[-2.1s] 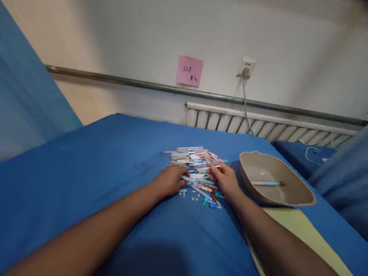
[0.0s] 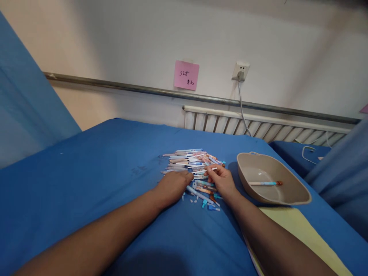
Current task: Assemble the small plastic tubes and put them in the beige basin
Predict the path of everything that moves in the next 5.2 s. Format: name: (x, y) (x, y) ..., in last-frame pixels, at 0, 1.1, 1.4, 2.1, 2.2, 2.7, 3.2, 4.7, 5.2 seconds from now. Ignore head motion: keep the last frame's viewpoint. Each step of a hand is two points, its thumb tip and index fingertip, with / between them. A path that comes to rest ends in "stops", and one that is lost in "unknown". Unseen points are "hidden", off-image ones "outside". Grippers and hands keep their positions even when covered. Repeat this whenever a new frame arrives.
thin white refill tube: (207, 170) (207, 169) (211, 166) (208, 169) (207, 169) (198, 177) (199, 175) (195, 177) (195, 177)
pale grey-blue pen barrel: hidden hidden (182, 168) (182, 168) (182, 168) (183, 169) (182, 167) (183, 173) (184, 176)
left hand: (187, 183)/(190, 183) (184, 182)/(188, 183) (188, 172)/(188, 174) (192, 173)/(188, 175) (192, 172)/(189, 175) (191, 173)/(190, 175) (191, 169)/(191, 171) (187, 176)/(191, 175) (189, 178)/(192, 177)
right hand: (207, 168)/(206, 170) (207, 168)/(206, 170) (215, 164)/(213, 165) (211, 167)/(208, 168) (209, 167)/(206, 169) (199, 179)/(199, 178) (201, 177)/(195, 172) (199, 180)/(194, 176) (199, 181)/(195, 179)

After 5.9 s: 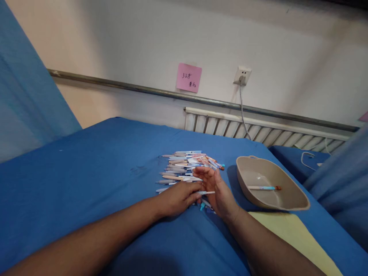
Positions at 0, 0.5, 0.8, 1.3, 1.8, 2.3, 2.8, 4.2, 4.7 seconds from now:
thin white refill tube: (206, 192) (199, 170) (183, 164) (173, 167) (177, 170) (182, 172) (180, 174) (176, 165) (176, 167)
pale grey-blue pen barrel: (197, 192) (192, 179) (177, 180) (168, 186) (171, 189) (172, 190) (172, 190) (169, 182) (168, 184)
lavender plastic tube: (201, 200) (201, 200) (201, 200) (193, 198) (195, 198) (204, 188) (204, 184) (191, 190) (191, 190)
left hand: (204, 197)/(207, 202) (198, 177)/(199, 181) (183, 174)/(184, 172) (174, 175)/(177, 174) (177, 179)/(180, 178) (179, 182)/(182, 181) (179, 180)/(182, 181) (175, 174)/(177, 173) (176, 176)/(178, 174)
right hand: (218, 169)/(199, 170) (213, 167)/(207, 170) (197, 183)/(197, 186) (196, 198)/(199, 198) (201, 201)/(198, 198) (203, 183)/(203, 176) (205, 178)/(206, 176) (215, 183)/(214, 185) (210, 186)/(209, 186)

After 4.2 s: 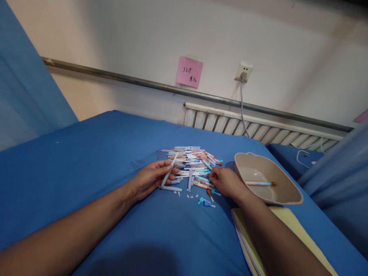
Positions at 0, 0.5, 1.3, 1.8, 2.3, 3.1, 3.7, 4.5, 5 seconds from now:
thin white refill tube: (174, 159) (175, 161) (184, 174) hidden hidden hidden hidden hidden hidden
pale grey-blue pen barrel: (167, 176) (166, 177) (176, 178) (177, 179) (174, 183) (173, 180) (178, 178) (175, 179) (179, 185)
turquoise patterned tube: (203, 180) (200, 178) (198, 171) (195, 175) (193, 180) (193, 180) (195, 180) (195, 181) (197, 183)
left hand: (174, 168)/(175, 167) (174, 170)/(176, 168) (180, 180)/(181, 177) (180, 184)/(185, 181) (181, 186)/(185, 185) (182, 185)/(177, 179) (179, 173)/(179, 180) (179, 184)/(181, 179) (182, 188)/(184, 190)
right hand: (212, 178)/(211, 180) (207, 181)/(206, 181) (203, 172)/(202, 172) (200, 177)/(198, 175) (196, 181)/(193, 181) (195, 184)/(190, 181) (196, 183)/(191, 179) (195, 184)/(192, 181) (191, 188)/(193, 180)

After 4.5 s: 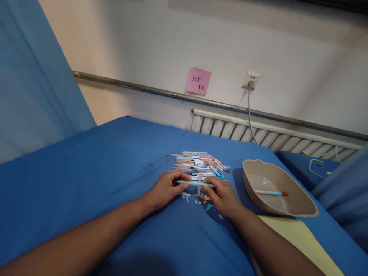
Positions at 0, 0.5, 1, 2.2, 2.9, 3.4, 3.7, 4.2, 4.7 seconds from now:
pale grey-blue pen barrel: (185, 182) (189, 188) (191, 186) (184, 189) (188, 188) (191, 193) (191, 193) (192, 193) (190, 196)
turquoise patterned tube: (205, 185) (206, 187) (201, 181) (197, 177) (198, 181) (201, 189) (202, 189) (202, 189) (203, 194)
small blue pen cap: (218, 208) (218, 208) (218, 208) (218, 208) (219, 198) (224, 181) (222, 183) (220, 185) (217, 191)
left hand: (190, 187)/(191, 182) (192, 191)/(193, 193) (196, 187)/(194, 197) (194, 182)/(195, 187) (196, 187)/(193, 187) (199, 194)/(196, 194) (199, 196)/(196, 195) (198, 195)/(196, 195) (199, 198)/(198, 201)
right hand: (205, 188)/(201, 185) (201, 192)/(202, 184) (205, 185)/(205, 188) (221, 189)/(222, 194) (217, 202)/(213, 198) (220, 183)/(221, 179) (217, 186)/(218, 182) (216, 187)/(216, 184) (214, 193)/(212, 192)

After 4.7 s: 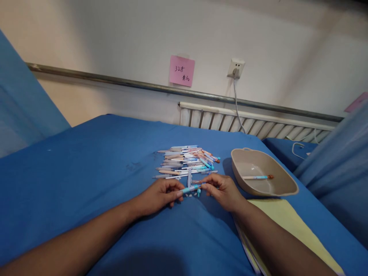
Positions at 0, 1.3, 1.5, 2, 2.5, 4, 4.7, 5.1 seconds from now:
pale grey-blue pen barrel: (178, 193) (180, 196) (181, 196) (181, 184) (240, 153) (242, 170) (248, 175) (248, 175)
turquoise patterned tube: (191, 189) (192, 191) (192, 191) (192, 177) (257, 150) (260, 167) (260, 174) (260, 174)
small blue pen cap: (202, 186) (202, 186) (202, 186) (202, 168) (271, 146) (269, 165) (269, 173) (269, 173)
left hand: (187, 194)/(187, 197) (189, 196)/(188, 199) (189, 196)/(188, 199) (188, 183)/(187, 187) (251, 155)/(245, 156) (252, 169)/(250, 168) (213, 154)/(212, 153) (165, 170)/(168, 168)
right hand: (202, 186)/(200, 186) (203, 184)/(207, 192) (204, 182)/(209, 196) (210, 178)/(203, 198) (192, 197)/(195, 199) (193, 192)/(183, 188) (194, 195)/(197, 198) (207, 178)/(207, 189)

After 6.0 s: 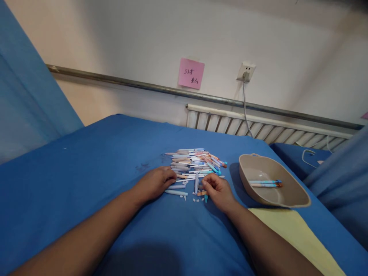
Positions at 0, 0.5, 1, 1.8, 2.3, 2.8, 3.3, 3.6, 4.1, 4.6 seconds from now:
thin white refill tube: hidden hidden hidden (211, 173) (209, 175) (208, 178) (202, 183) (203, 183) (201, 177) (201, 175)
left hand: (175, 180)/(177, 182) (183, 180)/(181, 183) (181, 175)/(180, 178) (179, 176)/(179, 178) (180, 180)/(180, 183) (185, 181)/(184, 182) (191, 180)/(188, 182) (195, 179)/(192, 179) (192, 176)/(191, 177) (192, 177)/(191, 178)
right hand: (203, 182)/(203, 186) (202, 183)/(203, 187) (202, 183)/(202, 186) (210, 172)/(210, 177) (206, 174)/(209, 179) (206, 175)/(210, 182) (206, 180)/(207, 173) (207, 178)/(205, 173) (205, 179)/(204, 175) (204, 179)/(202, 176)

